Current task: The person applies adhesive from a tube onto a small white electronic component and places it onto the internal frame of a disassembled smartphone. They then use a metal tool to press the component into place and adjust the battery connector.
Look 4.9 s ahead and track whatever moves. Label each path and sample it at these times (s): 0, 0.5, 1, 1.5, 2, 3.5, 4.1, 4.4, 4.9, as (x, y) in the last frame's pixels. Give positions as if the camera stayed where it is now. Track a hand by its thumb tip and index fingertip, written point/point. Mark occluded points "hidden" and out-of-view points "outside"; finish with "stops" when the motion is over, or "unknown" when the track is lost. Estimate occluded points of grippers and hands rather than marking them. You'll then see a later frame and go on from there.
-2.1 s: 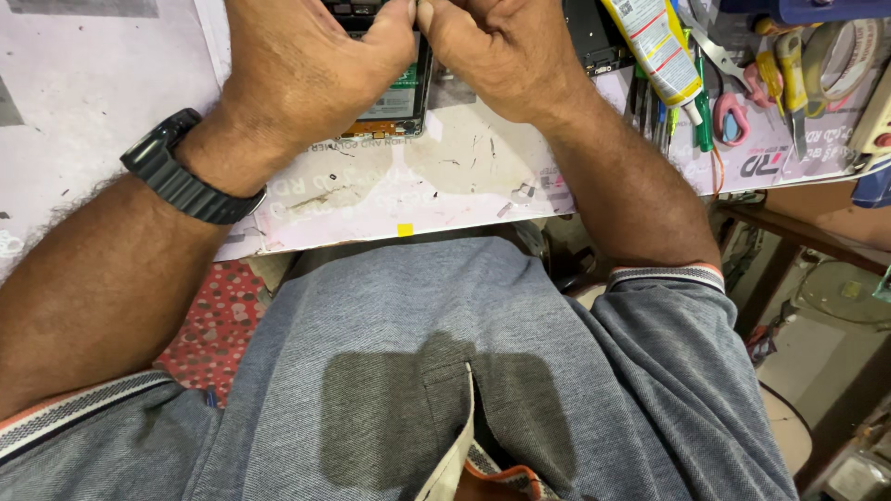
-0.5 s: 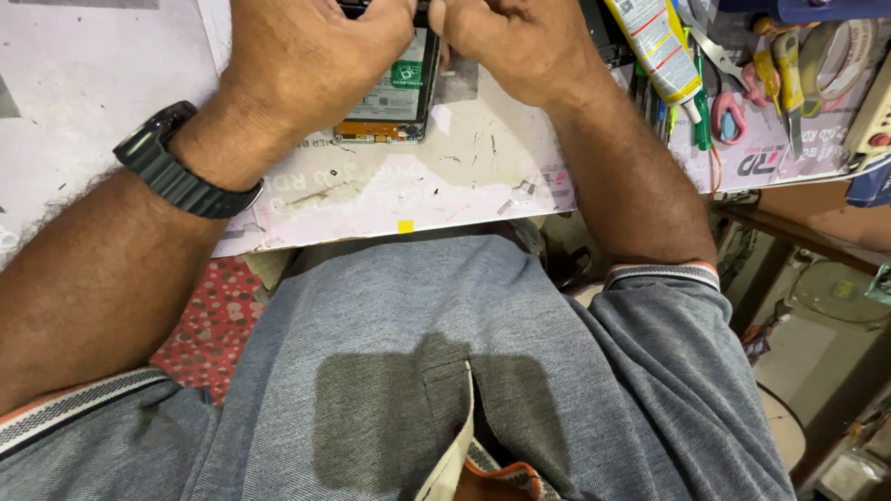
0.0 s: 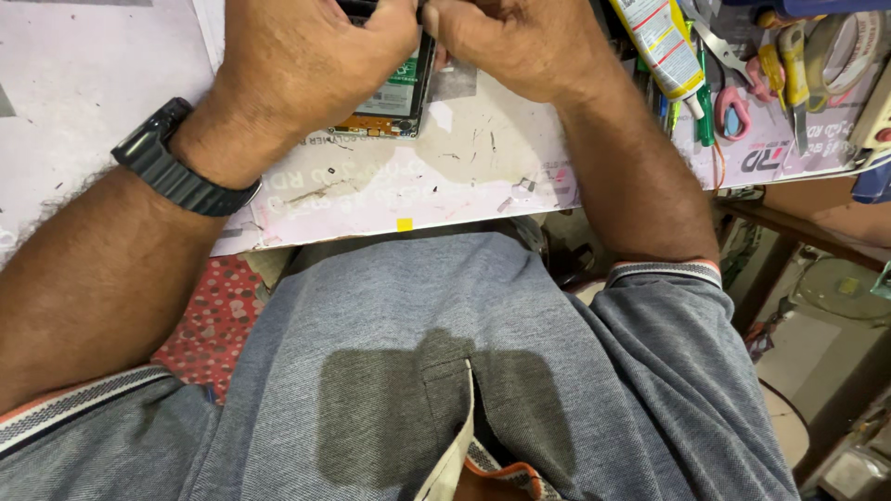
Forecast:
disassembled smartphone with exposed battery: (386, 49) (387, 54) (386, 50) (410, 11) (409, 21) (406, 1) (409, 12) (395, 13) (386, 3)
right hand: (437, 14)/(436, 29) (445, 3)/(439, 28) outside/(450, 33) (428, 38)/(464, 10) (425, 38)/(474, 15) (424, 25)/(505, 29) outside/(468, 14) outside/(461, 12) outside

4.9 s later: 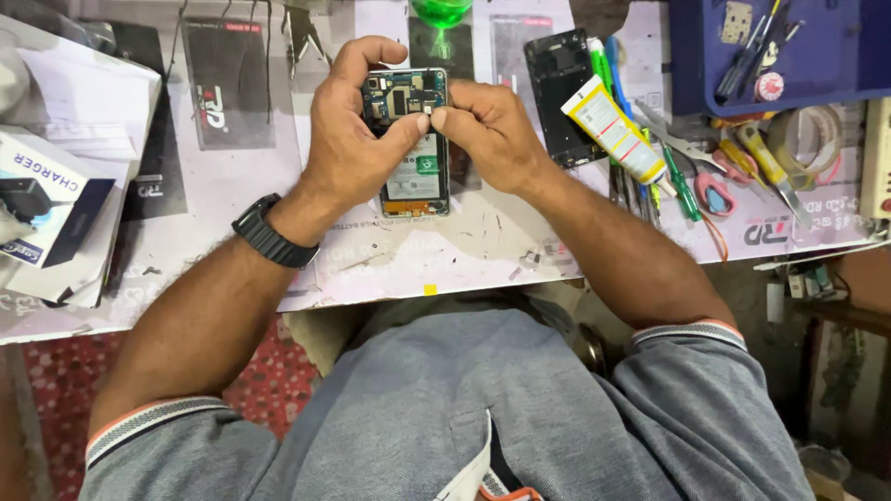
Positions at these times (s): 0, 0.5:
left hand: (425, 118)/(400, 58) (426, 115)/(426, 69)

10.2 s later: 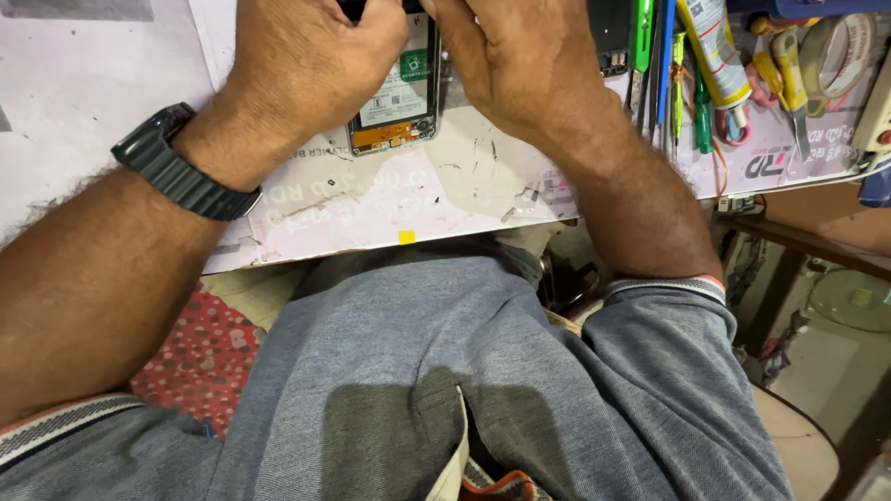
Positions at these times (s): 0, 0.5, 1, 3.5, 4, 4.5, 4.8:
disassembled smartphone with exposed battery: (391, 47) (396, 44) (393, 50) (397, 66) (397, 65) (393, 68) (401, 57)

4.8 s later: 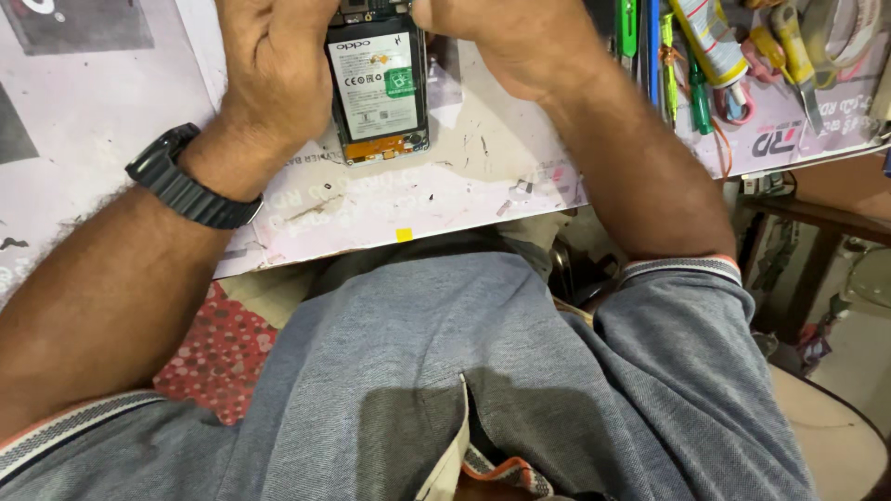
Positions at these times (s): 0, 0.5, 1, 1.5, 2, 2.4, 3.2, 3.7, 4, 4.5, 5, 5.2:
disassembled smartphone with exposed battery: (373, 58) (375, 57) (405, 18) outside (417, 28) (413, 25) (425, 42) (395, 47) stops
right hand: (418, 4)/(420, 5) (396, 25)/(412, 10) (427, 2)/outside outside outside/(411, 25) outside/(445, 7) outside/(449, 9) (432, 0)/(430, 2) outside outside outside (453, 5)/outside

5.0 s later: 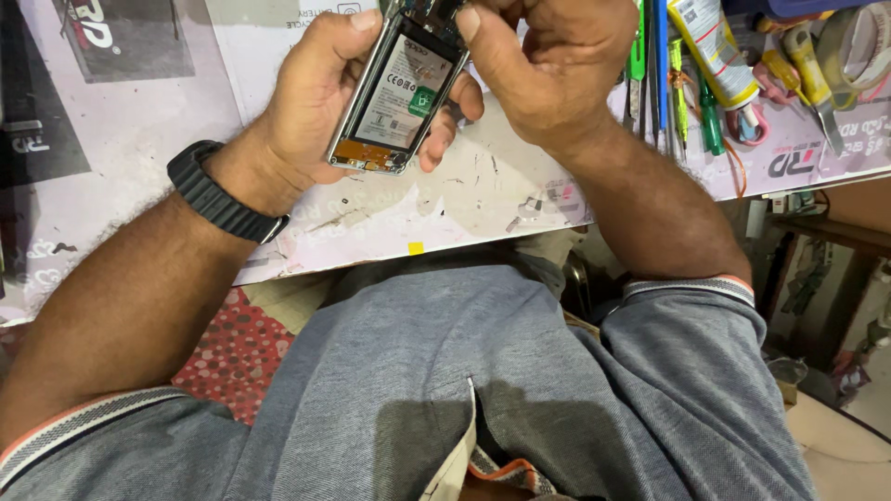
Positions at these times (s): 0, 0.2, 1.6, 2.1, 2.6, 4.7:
disassembled smartphone with exposed battery: (411, 67) (414, 67) (393, 62) (391, 64) (403, 49) (379, 66)
left hand: (364, 6)/(461, 59) (374, 11)/(450, 75) (377, 81)/(441, 62) (375, 78)/(435, 58) (385, 82)/(444, 37) unknown
right hand: (472, 10)/(477, 22) (463, 33)/(441, 17) (469, 39)/(481, 39) unknown

